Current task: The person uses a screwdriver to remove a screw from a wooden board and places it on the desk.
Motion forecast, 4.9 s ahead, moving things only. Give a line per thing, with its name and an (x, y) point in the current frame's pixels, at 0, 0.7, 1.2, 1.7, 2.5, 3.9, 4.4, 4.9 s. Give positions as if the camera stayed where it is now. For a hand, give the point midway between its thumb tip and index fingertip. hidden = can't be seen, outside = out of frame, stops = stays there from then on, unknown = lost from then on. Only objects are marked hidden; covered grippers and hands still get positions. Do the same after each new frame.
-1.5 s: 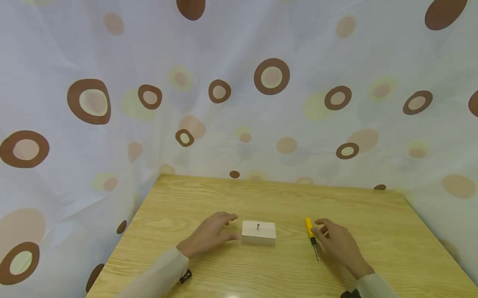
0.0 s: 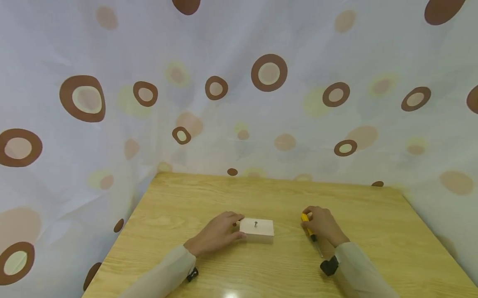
yellow-handled screwdriver: (311, 233) (307, 224) (298, 217) (285, 211) (264, 204) (262, 204) (259, 205) (259, 206)
right hand: (306, 216) (302, 204) (294, 198) (283, 194) (267, 189) (266, 189) (263, 190) (260, 192)

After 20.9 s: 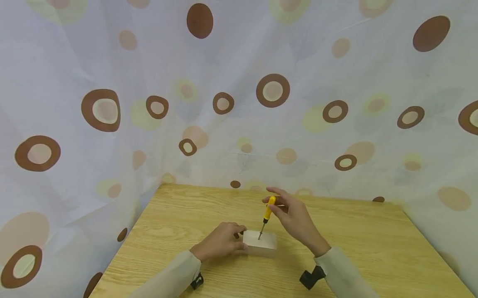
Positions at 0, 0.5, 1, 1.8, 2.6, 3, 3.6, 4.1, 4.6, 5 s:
yellow-handled screwdriver: (267, 215) (267, 214) (284, 214) (303, 227) (312, 241) (315, 246) (313, 252) (313, 254) stops
left hand: (255, 236) (255, 236) (255, 236) (255, 236) (255, 236) (255, 236) (255, 236) (255, 236) (256, 229) (267, 227)
right hand: (271, 197) (272, 198) (289, 195) (304, 205) (312, 216) (313, 221) (312, 227) (311, 231) stops

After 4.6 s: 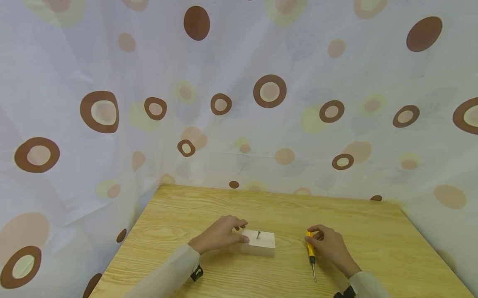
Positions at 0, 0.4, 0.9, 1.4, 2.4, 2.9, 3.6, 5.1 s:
small metal screw: (258, 235) (258, 235) (259, 234) (259, 235) (259, 235) (259, 233) (239, 230) (212, 241)
left hand: (254, 229) (265, 227) (266, 230) (266, 232) (266, 232) (267, 229) (247, 226) (221, 236)

